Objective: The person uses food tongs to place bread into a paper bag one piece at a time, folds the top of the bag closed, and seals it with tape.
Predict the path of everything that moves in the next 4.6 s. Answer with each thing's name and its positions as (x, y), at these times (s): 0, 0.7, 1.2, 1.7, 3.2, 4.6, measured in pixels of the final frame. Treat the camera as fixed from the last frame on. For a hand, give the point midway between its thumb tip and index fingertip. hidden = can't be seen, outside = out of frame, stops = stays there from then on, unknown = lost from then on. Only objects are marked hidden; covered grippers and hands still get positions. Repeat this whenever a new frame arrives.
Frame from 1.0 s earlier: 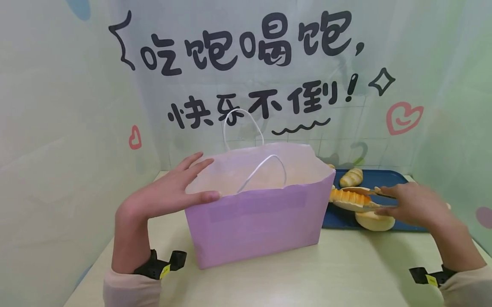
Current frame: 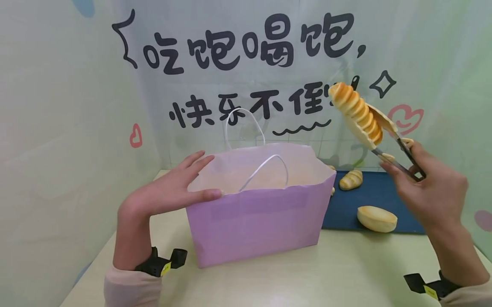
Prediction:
cream-tipped food tongs: (388, 145) (333, 158) (330, 158) (348, 153) (374, 169) (401, 226)
long ridged orange bread: (357, 113) (290, 129) (271, 168) hidden hidden hidden
right hand: (383, 156) (335, 166) (330, 168) (348, 162) (370, 172) (397, 227)

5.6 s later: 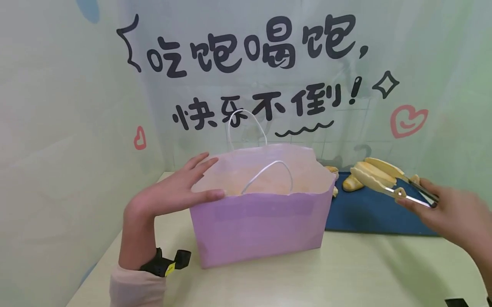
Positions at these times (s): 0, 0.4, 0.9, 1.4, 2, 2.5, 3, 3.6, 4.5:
cream-tipped food tongs: (400, 185) (374, 164) (343, 153) (315, 163) (330, 155) (353, 150) (352, 164) (345, 178) (345, 179)
pale oval bread: (375, 176) (347, 152) (312, 139) (283, 154) hidden hidden hidden hidden hidden
right hand: (397, 189) (371, 170) (342, 160) (317, 169) (330, 161) (351, 155) (344, 170) (337, 187) (336, 188)

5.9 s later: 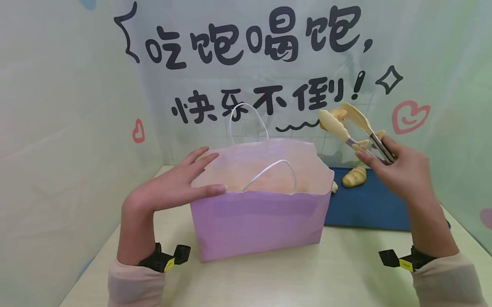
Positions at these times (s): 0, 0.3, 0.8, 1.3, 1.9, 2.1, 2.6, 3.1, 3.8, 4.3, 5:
cream-tipped food tongs: (363, 139) (351, 141) (333, 157) (353, 148) (354, 151) (346, 161) (343, 178) (342, 185) (344, 182) (345, 169) (361, 152)
small golden bread: (335, 118) (317, 117) (286, 169) (263, 186) stops
ridged spiral bread: (334, 187) (334, 187) (334, 187) (334, 187) (334, 187) (334, 187) (334, 187) (334, 187) (336, 181) (327, 162) (332, 141)
right hand: (361, 145) (351, 149) (338, 163) (354, 154) (351, 155) (341, 163) (332, 184) (333, 192) (338, 187) (347, 171) (363, 155)

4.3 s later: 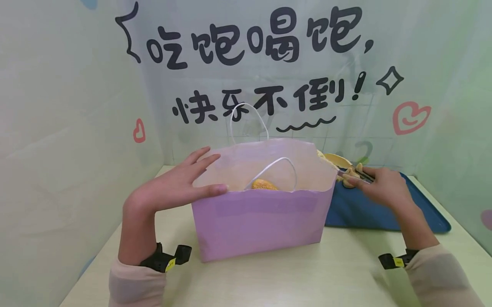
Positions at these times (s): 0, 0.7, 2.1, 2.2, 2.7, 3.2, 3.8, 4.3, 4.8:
cream-tipped food tongs: (346, 170) (361, 152) (344, 157) (347, 155) (368, 146) (373, 161) (373, 185) (364, 184) (363, 182)
ridged spiral bread: (327, 162) (332, 141) (242, 188) hidden hidden hidden hidden hidden hidden
striped croissant roll: (353, 179) (353, 179) (353, 179) (353, 179) (353, 179) (353, 179) (353, 179) (346, 177) (342, 177)
right hand: (347, 171) (363, 156) (347, 165) (350, 163) (367, 152) (373, 164) (372, 194) (364, 196) (363, 187)

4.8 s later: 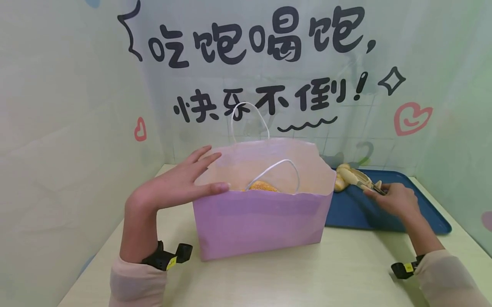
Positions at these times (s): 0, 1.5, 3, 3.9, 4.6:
cream-tipped food tongs: (364, 182) (374, 144) (368, 145) (414, 151) (425, 192)
striped croissant roll: (343, 177) (328, 117) (297, 186) stops
right hand: (364, 187) (373, 150) (368, 154) (405, 162) (424, 193)

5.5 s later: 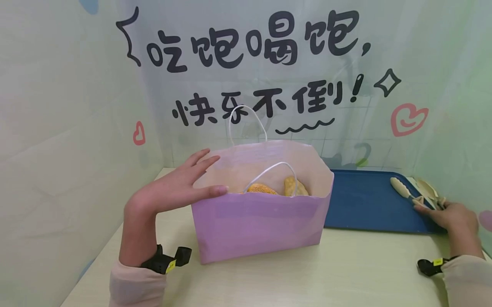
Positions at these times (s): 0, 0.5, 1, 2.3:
purple paper bag: (262, 207) (262, 207) (262, 207) (252, 181)
striped croissant roll: (295, 188) (295, 188) (295, 188) (286, 163)
right hand: (422, 203) (422, 201) (404, 165) (304, 181)

